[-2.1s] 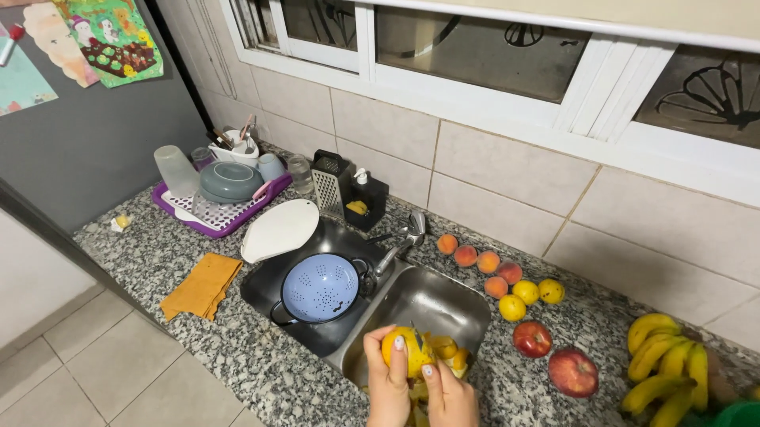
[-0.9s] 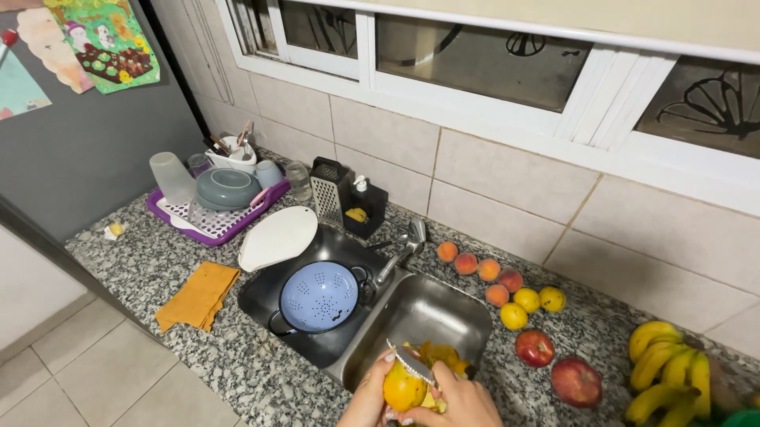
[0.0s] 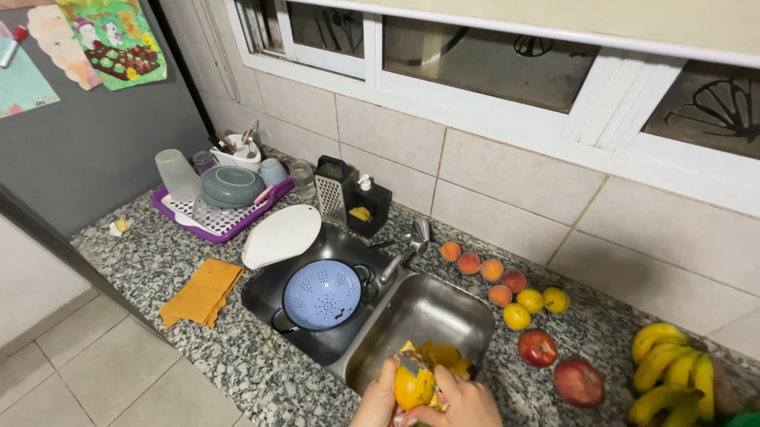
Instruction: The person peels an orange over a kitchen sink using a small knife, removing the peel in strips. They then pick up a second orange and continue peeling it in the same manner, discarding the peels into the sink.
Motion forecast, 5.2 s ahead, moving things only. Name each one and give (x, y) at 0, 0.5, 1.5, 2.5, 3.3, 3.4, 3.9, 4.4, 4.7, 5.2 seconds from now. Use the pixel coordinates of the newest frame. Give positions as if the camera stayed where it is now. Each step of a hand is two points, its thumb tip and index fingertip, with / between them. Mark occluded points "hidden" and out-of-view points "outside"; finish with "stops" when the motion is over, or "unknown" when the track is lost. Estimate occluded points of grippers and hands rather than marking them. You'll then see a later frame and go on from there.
orange: (413, 385) (411, 377) (412, 370) (413, 371) (401, 356) (379, 349) (405, 374) (418, 385) (421, 389) (417, 379)
small serrated knife: (414, 368) (407, 366) (417, 358) (404, 357) (422, 363) (426, 364) (437, 368) (435, 374) (435, 372) (423, 359)
left hand: (401, 355)/(421, 361) (391, 350)/(399, 371) (396, 340)/(406, 352) (391, 350)/(419, 364) (405, 354)/(391, 338) (378, 341)/(373, 331) (384, 354)/(423, 362) (419, 409)/(420, 351) (427, 407)/(420, 355) (421, 387)/(410, 347)
right hand: (408, 414)/(438, 385) (397, 410)/(439, 386) (432, 385)/(430, 374) (399, 400)/(441, 382) (428, 375)/(420, 408) unknown

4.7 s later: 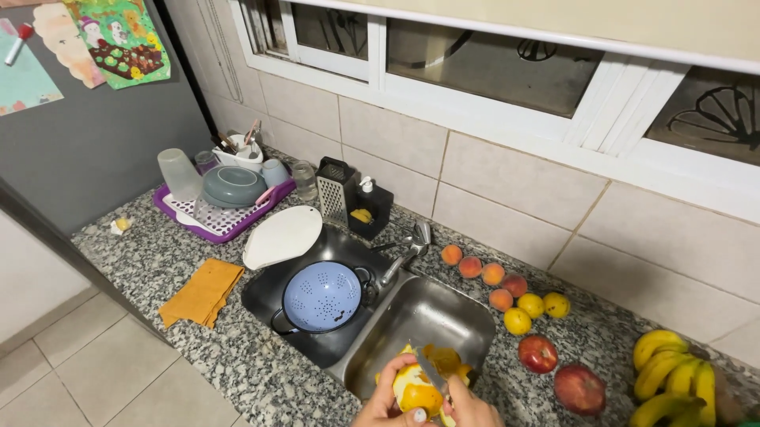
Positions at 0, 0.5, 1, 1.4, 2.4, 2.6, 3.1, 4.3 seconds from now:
orange: (418, 391) (414, 382) (413, 379) (409, 368) (411, 365) (414, 367) (408, 364) (414, 385)
small serrated knife: (432, 375) (420, 362) (412, 361) (414, 365) (441, 376) (440, 378) (435, 370) (429, 366)
left hand: (423, 410)/(417, 357) (418, 390)/(407, 350) (411, 382)/(406, 352) (410, 369)/(403, 343) (412, 371)/(408, 340) (413, 370)/(409, 343) (410, 369)/(402, 341) (414, 398)/(418, 359)
right hand: (439, 409)/(446, 389) (426, 397)/(445, 388) (414, 406)/(450, 397) (409, 398)/(446, 391) (425, 397)/(451, 392) (424, 391)/(449, 382) (427, 387)/(441, 375) (432, 403)/(448, 393)

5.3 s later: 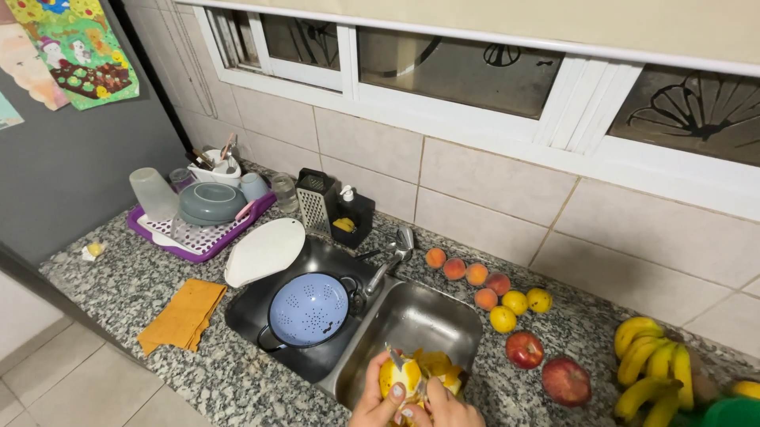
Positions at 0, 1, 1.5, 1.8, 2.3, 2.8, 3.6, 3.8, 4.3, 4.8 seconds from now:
orange: (400, 380) (394, 381) (406, 395) (410, 396) (414, 390) (411, 389) (410, 393) (409, 396) (411, 383) (420, 395)
small serrated knife: (407, 371) (428, 374) (425, 374) (426, 374) (423, 369) (419, 365) (407, 377) (403, 381) (416, 367) (422, 366)
left hand: (401, 385)/(398, 354) (381, 375)/(380, 363) (406, 418)/(409, 366) (405, 416)/(408, 361) (416, 406)/(415, 360) (413, 406)/(414, 363) (413, 397)/(404, 364) (415, 396)/(406, 367) (404, 395)/(407, 360) (408, 416)/(420, 365)
right hand: (407, 400)/(430, 399) (430, 388)/(421, 398) (424, 412)/(439, 407) (432, 396)/(434, 380) unknown

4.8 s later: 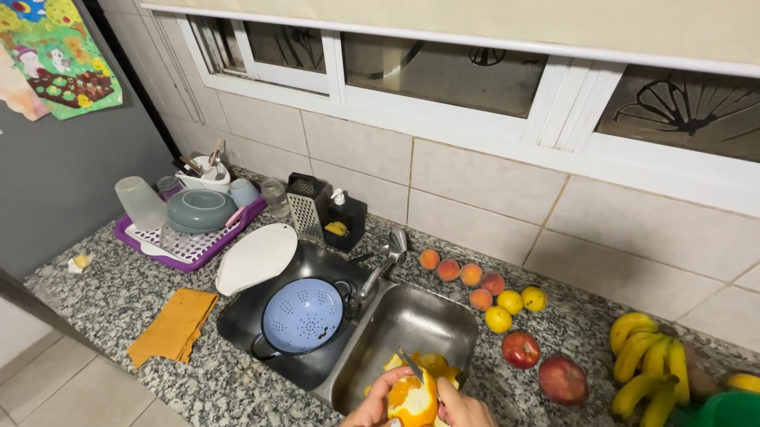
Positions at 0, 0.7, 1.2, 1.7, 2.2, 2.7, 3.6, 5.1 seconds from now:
orange: (412, 400) (406, 387) (412, 382) (413, 397) (409, 389) (405, 391) (400, 389) (392, 383)
small serrated knife: (414, 369) (408, 371) (416, 367) (419, 365) (421, 366) (408, 369) (394, 374) (413, 374)
left hand: (401, 422)/(412, 369) (410, 400)/(395, 367) (413, 398)/(403, 359) (407, 413)/(416, 367) (408, 407)/(407, 362) (403, 404)/(404, 367) (402, 394)/(398, 367) (403, 401)/(386, 362)
right hand: (421, 414)/(432, 392) (421, 396)/(433, 396) (434, 392)/(422, 385) (433, 406)/(430, 364) (433, 404)/(435, 380) (414, 413)/(430, 381) (402, 407)/(431, 393) (428, 389)/(422, 410)

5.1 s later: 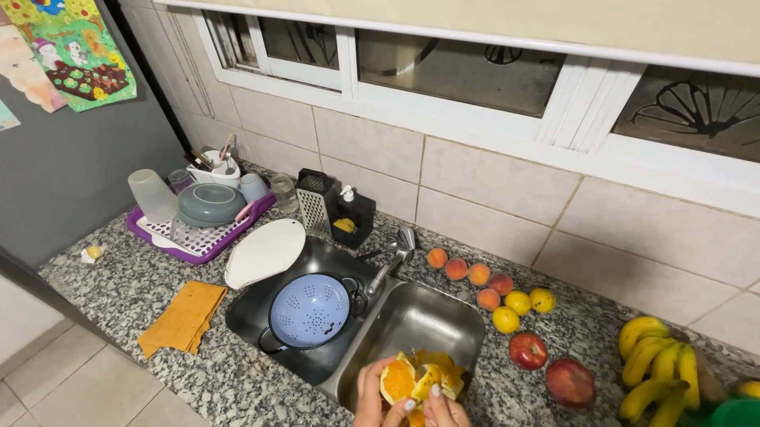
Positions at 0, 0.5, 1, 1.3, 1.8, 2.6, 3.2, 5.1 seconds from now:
orange: (399, 381) (370, 355) (389, 378) (405, 392) (410, 399) (415, 395) (410, 380) (376, 365)
left hand: (410, 399)/(394, 360) (375, 380)/(363, 336) (386, 387)/(384, 355) (400, 409)/(401, 365) (405, 417)/(412, 368) (412, 408)/(416, 364) (413, 395)/(406, 356) (394, 382)/(373, 347)

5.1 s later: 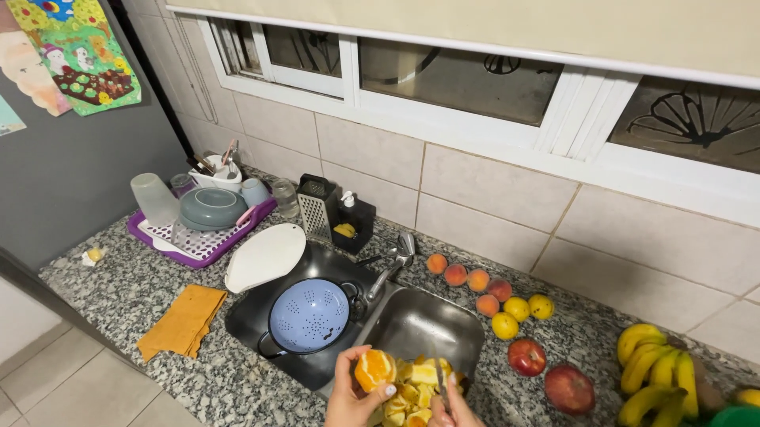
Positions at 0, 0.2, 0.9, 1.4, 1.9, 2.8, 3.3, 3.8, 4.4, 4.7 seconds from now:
orange: (375, 371) (388, 385) (410, 407) (412, 403) (411, 389) (396, 378) (398, 383) (377, 374) (404, 402) (403, 400)
small serrated knife: hidden (432, 381) (423, 383) (421, 378) (418, 365) (423, 391) (400, 369) (409, 372) (421, 376) (422, 382)
left hand: (393, 388)/(372, 353) (382, 394)/(390, 363) (404, 424)/(414, 378) (409, 416)/(412, 374) (410, 403)/(406, 363) (403, 387)/(392, 360) (410, 392)/(398, 371) (391, 386)/(374, 355) (400, 423)/(413, 375) (401, 418)/(406, 371)

